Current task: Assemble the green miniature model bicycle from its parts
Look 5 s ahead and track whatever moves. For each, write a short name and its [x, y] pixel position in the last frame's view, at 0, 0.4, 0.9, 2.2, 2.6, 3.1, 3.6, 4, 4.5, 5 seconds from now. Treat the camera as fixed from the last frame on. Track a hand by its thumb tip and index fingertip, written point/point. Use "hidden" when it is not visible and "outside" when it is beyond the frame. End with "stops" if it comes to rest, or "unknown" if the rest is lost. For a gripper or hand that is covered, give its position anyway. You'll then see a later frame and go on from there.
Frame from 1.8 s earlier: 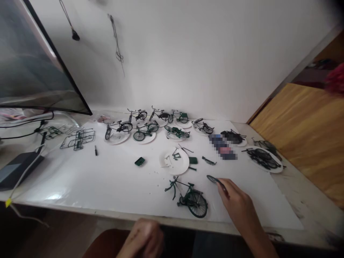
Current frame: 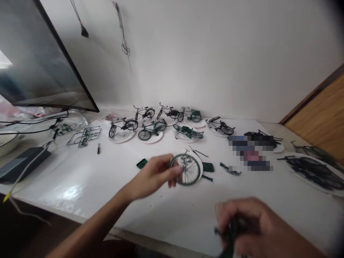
green spoked model wheel: [185, 169] [184, 148] [191, 159] [191, 162] [192, 164] [192, 165] [181, 195] [181, 193] [189, 166] [199, 155]
partly assembled green model bicycle: [232, 237] [208, 180] [205, 185] [203, 190] [205, 192] [206, 191] [205, 214] [206, 215] [201, 194] [203, 181]
left hand: [184, 165]/[180, 173] [186, 143]/[178, 151] [193, 154]/[189, 163] [196, 157]/[191, 164] [194, 155]/[192, 165] [181, 144]/[181, 152] [177, 157]/[179, 159] [182, 162]/[183, 165] [182, 152]/[183, 152] [190, 153]/[187, 156]
right hand: [224, 217]/[218, 210] [204, 152]/[201, 155] [197, 159]/[196, 162] [195, 164]/[192, 167] [195, 165]/[193, 171] [195, 165]/[194, 173] [185, 196]/[187, 199] [186, 193]/[188, 199] [192, 167]/[191, 173] [202, 157]/[198, 161]

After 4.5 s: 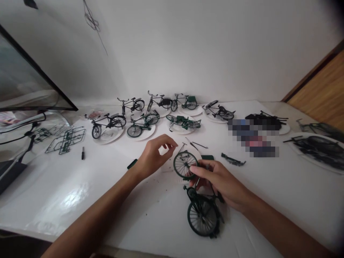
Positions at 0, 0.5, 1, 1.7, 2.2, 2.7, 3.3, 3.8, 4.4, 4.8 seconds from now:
green spoked model wheel: [185, 165] [197, 150] [198, 150] [198, 150] [197, 150] [196, 151] [196, 151] [195, 152] [191, 157] [191, 158]
partly assembled green model bicycle: [202, 200] [202, 183] [201, 183] [202, 184] [202, 185] [202, 185] [202, 186] [202, 187] [203, 193] [202, 194]
left hand: [176, 149]/[178, 149] [185, 150]/[183, 153] [192, 157]/[189, 161] [192, 164]/[191, 167] [193, 165]/[191, 168] [190, 164]/[189, 168] [191, 165]/[189, 169] [191, 165]/[186, 168] [192, 161]/[184, 148] [190, 159]/[185, 149]
right hand: [189, 166]/[189, 173] [200, 153]/[196, 157] [200, 152]/[197, 156] [201, 153]/[198, 158] [200, 152]/[199, 157] [200, 153]/[198, 157] [199, 154]/[197, 157] [198, 155]/[196, 158] [195, 160]/[193, 164] [193, 160]/[191, 163]

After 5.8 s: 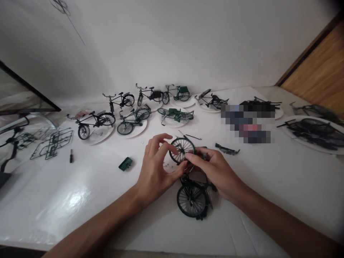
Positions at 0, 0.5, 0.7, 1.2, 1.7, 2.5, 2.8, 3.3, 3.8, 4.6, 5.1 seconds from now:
green spoked model wheel: [182, 150] [182, 152] [182, 151] [182, 151] [194, 139] [184, 151] stops
partly assembled green model bicycle: [193, 187] [194, 188] [194, 188] [194, 188] [201, 174] [197, 187] [197, 188] stops
left hand: [183, 161]/[178, 156] [183, 160]/[181, 155] [183, 160]/[182, 155] [184, 162]/[182, 156] [162, 147]/[163, 146] [178, 157]/[184, 154] [184, 168]/[192, 164] [178, 154]/[181, 150] [171, 146]/[172, 143] [182, 160]/[188, 157] [182, 167]/[189, 163]
right hand: [185, 153]/[186, 159] [185, 153]/[185, 157] [185, 153]/[185, 158] [185, 153]/[185, 158] [196, 141]/[197, 148] [186, 152]/[186, 157] [186, 153]/[186, 159] stops

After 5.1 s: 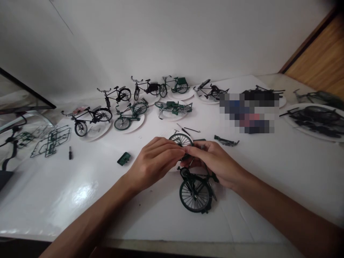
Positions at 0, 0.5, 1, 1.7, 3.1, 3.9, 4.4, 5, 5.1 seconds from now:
green spoked model wheel: [181, 146] [181, 145] [180, 147] [180, 147] [177, 153] stops
partly assembled green model bicycle: [196, 181] [196, 181] [195, 182] [195, 181] [196, 190] [196, 187] stops
left hand: [179, 159]/[186, 155] [177, 154]/[185, 150] [178, 149]/[183, 145] [176, 149]/[181, 145] [179, 148]/[183, 149] [172, 137]/[174, 137] [176, 141]/[172, 147] [181, 142]/[176, 149] [182, 144]/[177, 149]
right hand: [182, 146]/[183, 152] [182, 146]/[182, 152] [181, 147]/[181, 152] [181, 147]/[182, 152] [179, 151]/[178, 154] [181, 151]/[179, 156] [179, 152]/[177, 156] stops

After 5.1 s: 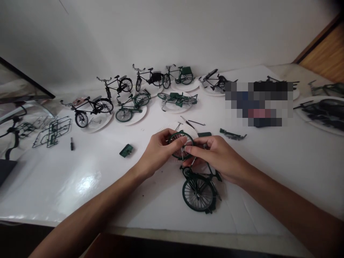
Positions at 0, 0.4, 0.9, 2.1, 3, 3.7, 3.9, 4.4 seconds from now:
green spoked model wheel: [181, 146] [181, 145] [182, 145] [190, 139] [190, 140] stops
partly assembled green model bicycle: [198, 181] [199, 179] [200, 180] [200, 174] [201, 177] [204, 179] [205, 180] [208, 178]
left hand: [188, 136]/[182, 141] [187, 138]/[183, 139] [190, 142]/[185, 139] [193, 150]/[196, 130] [198, 152]/[195, 134] stops
right hand: [183, 147]/[182, 150] [184, 146]/[182, 149] [186, 147]/[182, 150] [202, 135]/[197, 134] [200, 135]/[199, 136] [199, 135]/[202, 142] stops

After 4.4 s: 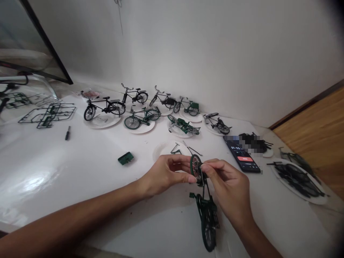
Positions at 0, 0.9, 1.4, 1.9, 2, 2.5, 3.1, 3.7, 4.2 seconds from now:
partly assembled green model bicycle: [206, 208] [206, 209] [208, 208] [210, 209] [211, 208] [212, 202] [212, 204] [214, 205] [211, 206]
left hand: [201, 182]/[200, 165] [199, 185]/[199, 167] [200, 185]/[195, 156] [200, 186]/[197, 157] [200, 186]/[197, 157] [194, 181]/[192, 157] [200, 180]/[196, 153] [200, 183]/[197, 153] [199, 184]/[196, 154]
right hand: [203, 164]/[204, 170] [203, 167]/[206, 174] [203, 166]/[205, 173] [202, 166]/[206, 175] [202, 166]/[207, 176] [201, 168]/[207, 174] [206, 164]/[200, 170] [205, 163]/[201, 159] [204, 164]/[202, 163]

